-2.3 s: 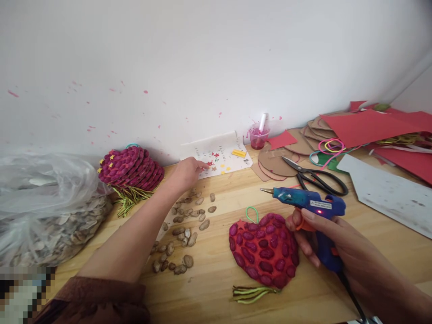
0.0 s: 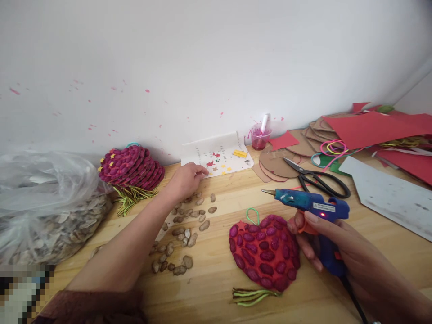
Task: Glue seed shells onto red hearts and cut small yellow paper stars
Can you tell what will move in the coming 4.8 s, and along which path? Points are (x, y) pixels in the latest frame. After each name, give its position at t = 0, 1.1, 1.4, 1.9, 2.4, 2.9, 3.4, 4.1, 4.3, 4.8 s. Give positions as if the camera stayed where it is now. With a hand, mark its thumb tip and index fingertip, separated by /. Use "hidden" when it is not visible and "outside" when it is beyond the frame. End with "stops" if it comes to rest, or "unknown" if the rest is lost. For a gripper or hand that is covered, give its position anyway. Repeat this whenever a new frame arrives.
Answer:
blue hot glue gun: (322, 211) (327, 209) (332, 211) (392, 238) hidden hidden hidden outside outside outside
left hand: (202, 175)/(207, 175) (204, 170)/(210, 166) (205, 169)/(209, 166) (256, 233)/(263, 230) (268, 293)/(290, 294) (242, 260)/(254, 256) (241, 258)/(250, 252) (240, 256)/(247, 246) (239, 255)/(245, 246) (242, 258)/(248, 247)

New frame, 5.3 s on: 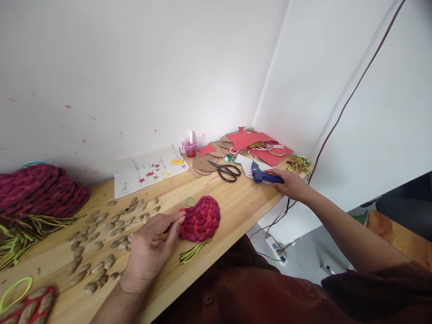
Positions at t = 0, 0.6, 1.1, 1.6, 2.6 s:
blue hot glue gun: (262, 176) (260, 176) (242, 177) stops
yellow paper strip: (178, 162) (178, 162) (178, 162) (177, 162) (153, 190)
left hand: (182, 223)/(185, 215) (181, 225)/(188, 217) (198, 230)/(198, 227) (189, 226)/(187, 227) (146, 197)/(148, 201)
right hand: (274, 183)/(263, 172) (273, 182)/(266, 173) (228, 186)/(229, 187) (175, 165)/(176, 158) (148, 200)/(156, 198)

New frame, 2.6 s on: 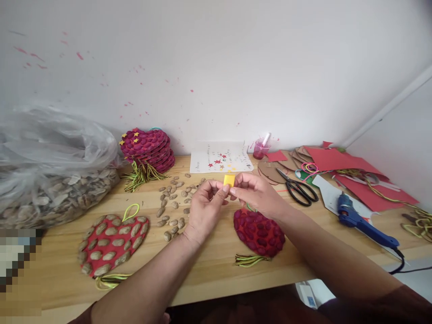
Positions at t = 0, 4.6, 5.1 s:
right hand: (230, 190)/(234, 190) (236, 184)/(243, 188) (236, 186)/(243, 190)

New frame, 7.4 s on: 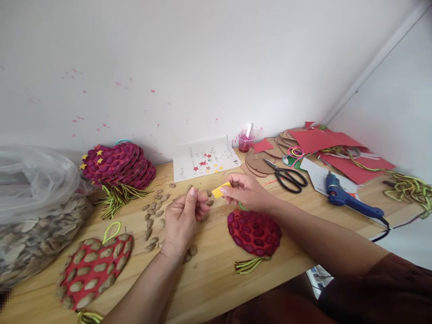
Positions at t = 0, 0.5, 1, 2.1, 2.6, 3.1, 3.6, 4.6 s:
yellow paper strip: (220, 191) (219, 196) (215, 200) (216, 198) (216, 196) stops
left hand: (196, 190)/(206, 199) (215, 200)/(213, 199) (210, 195)/(212, 199) (208, 194)/(212, 198) (215, 200)/(214, 201) (206, 193)/(212, 200) stops
right hand: (219, 189)/(226, 193) (216, 197)/(223, 199) (217, 196)/(225, 198) (217, 197)/(223, 196) (216, 197)/(219, 196) (220, 191)/(224, 193) (218, 193)/(223, 193) (217, 194)/(224, 194)

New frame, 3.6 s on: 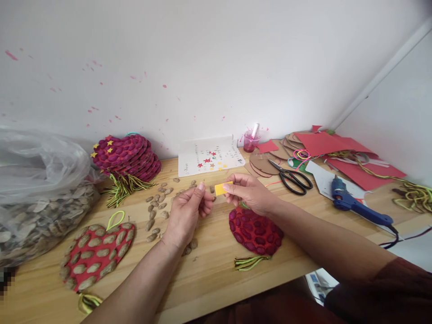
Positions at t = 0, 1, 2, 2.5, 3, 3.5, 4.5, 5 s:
left hand: (205, 184)/(212, 198) (208, 186)/(212, 187) (218, 194)/(216, 199) (217, 194)/(213, 199) (217, 194)/(217, 197) (217, 193)/(214, 198) (217, 194)/(213, 204) (208, 187)/(213, 188)
right hand: (222, 187)/(227, 189) (221, 189)/(227, 190) (219, 192)/(220, 191) (219, 192)/(222, 197) (221, 184)/(227, 200) (230, 175)/(228, 191) (218, 196)/(218, 199) (222, 189)/(225, 195)

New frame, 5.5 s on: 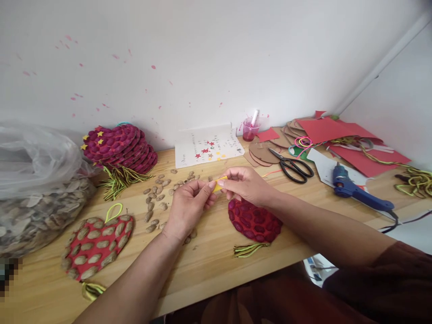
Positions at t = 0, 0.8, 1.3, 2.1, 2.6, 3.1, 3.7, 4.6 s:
left hand: (215, 182)/(214, 195) (220, 186)/(216, 194) (218, 186)/(215, 188) (212, 181)/(213, 198) (216, 184)/(216, 191) (206, 176)/(213, 183) (218, 186)/(215, 191) (217, 185)/(216, 190)

